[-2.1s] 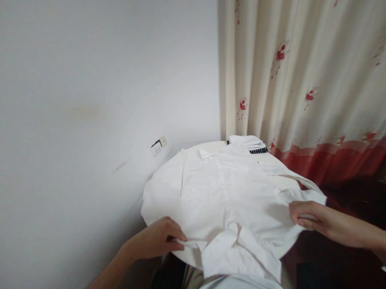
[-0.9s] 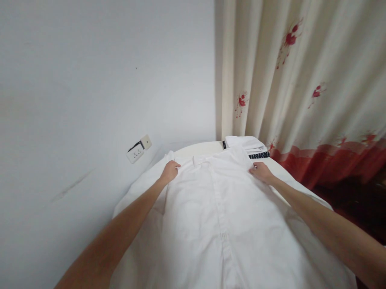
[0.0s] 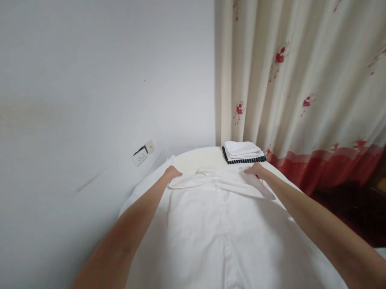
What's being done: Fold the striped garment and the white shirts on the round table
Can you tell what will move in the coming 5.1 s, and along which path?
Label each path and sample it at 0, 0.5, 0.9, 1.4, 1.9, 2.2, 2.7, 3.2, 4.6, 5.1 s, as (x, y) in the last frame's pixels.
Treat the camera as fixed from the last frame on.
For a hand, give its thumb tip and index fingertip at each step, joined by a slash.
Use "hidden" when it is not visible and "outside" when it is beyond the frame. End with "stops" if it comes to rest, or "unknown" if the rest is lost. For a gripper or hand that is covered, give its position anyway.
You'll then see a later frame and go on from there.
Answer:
white long-sleeved button shirt: (224, 237) (223, 221) (226, 229) (225, 224) (225, 225) (224, 226) (222, 226) (226, 227) stops
left hand: (186, 172)/(181, 171) (181, 147)/(179, 144) (195, 165)/(192, 164) (214, 164)/(216, 161) (214, 157)/(215, 156) (216, 158)/(214, 157) (215, 155)/(214, 153) (217, 164)/(218, 157) (224, 217)/(226, 200) (218, 249)/(230, 232)
right hand: (245, 172)/(249, 171) (244, 141)/(245, 142) (243, 149)/(244, 149) (222, 170)/(220, 167) (213, 187)/(212, 180) (213, 186)/(213, 182) (214, 186)/(213, 182) (214, 187)/(215, 178) (226, 184)/(225, 176) (230, 204)/(224, 200)

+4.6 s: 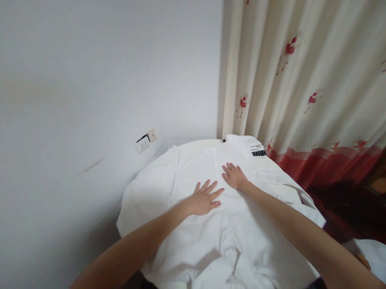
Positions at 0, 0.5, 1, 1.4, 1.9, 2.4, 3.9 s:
white long-sleeved button shirt: (224, 215) (224, 215) (224, 213) (224, 211) (227, 222) (225, 227) (225, 227)
left hand: (220, 203)/(223, 189) (214, 228)/(225, 216) outside outside/(209, 288) (199, 269)/(210, 259) (232, 269)/(237, 242) (214, 255)/(214, 227)
right hand: (224, 174)/(224, 167) (226, 192)/(222, 188) outside outside/(255, 274) outside/(250, 266) (240, 259)/(232, 230) (221, 216)/(220, 200)

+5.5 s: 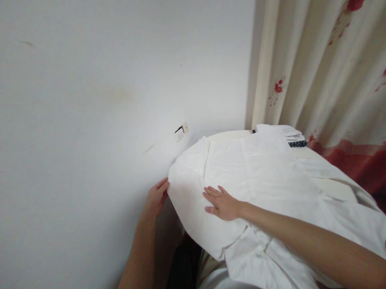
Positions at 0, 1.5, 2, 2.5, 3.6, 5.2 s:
left hand: (170, 182)/(170, 178) (166, 178)/(165, 173) (231, 176)/(238, 165) (210, 192)/(216, 186) (209, 199)/(213, 192) (216, 209)/(221, 194)
right hand: (205, 210)/(202, 193) (221, 174)/(217, 179) (236, 160)/(233, 155) (229, 180)/(226, 164) (227, 161)/(224, 161) unknown

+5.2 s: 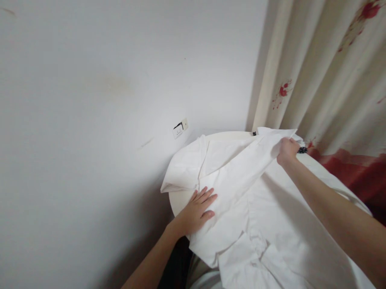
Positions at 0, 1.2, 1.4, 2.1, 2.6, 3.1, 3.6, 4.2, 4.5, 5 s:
left hand: (211, 212)/(218, 197) (201, 185)/(202, 177) (200, 184)/(202, 177) (222, 195)/(224, 184) (221, 205)/(226, 192) (200, 242)/(206, 232) (191, 237)/(195, 245) (196, 242)/(196, 242) (194, 238)/(196, 246) (197, 216)/(202, 219)

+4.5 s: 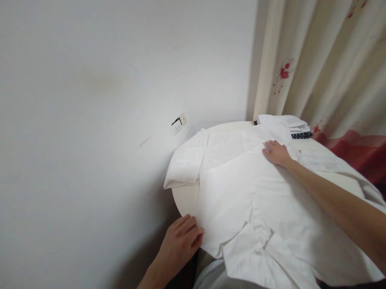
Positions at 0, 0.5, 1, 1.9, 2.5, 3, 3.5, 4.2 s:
left hand: (198, 229)/(201, 236) (198, 208)/(204, 211) (224, 191)/(224, 177) (222, 189)/(224, 177) (223, 191)/(225, 177) (223, 192)/(223, 177) (219, 196)/(224, 181) (210, 226)/(215, 198)
right hand: (264, 149)/(264, 144) (264, 149)/(264, 146) (265, 149)/(266, 142) (278, 141)/(280, 142) (282, 137)/(284, 137) (224, 174)/(221, 163) (266, 148)/(269, 141) (266, 149)/(269, 141)

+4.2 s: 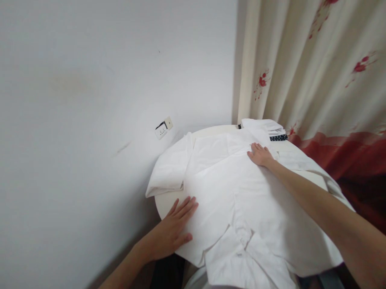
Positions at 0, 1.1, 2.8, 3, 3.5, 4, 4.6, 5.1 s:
white long-sleeved button shirt: (238, 199) hidden (249, 201) (244, 201) (239, 197) (234, 199) (236, 198) (236, 195)
left hand: (194, 235)/(199, 204) (195, 191)/(197, 180) (245, 163)/(240, 141) (266, 153)/(262, 144) (218, 142)/(214, 141) unknown

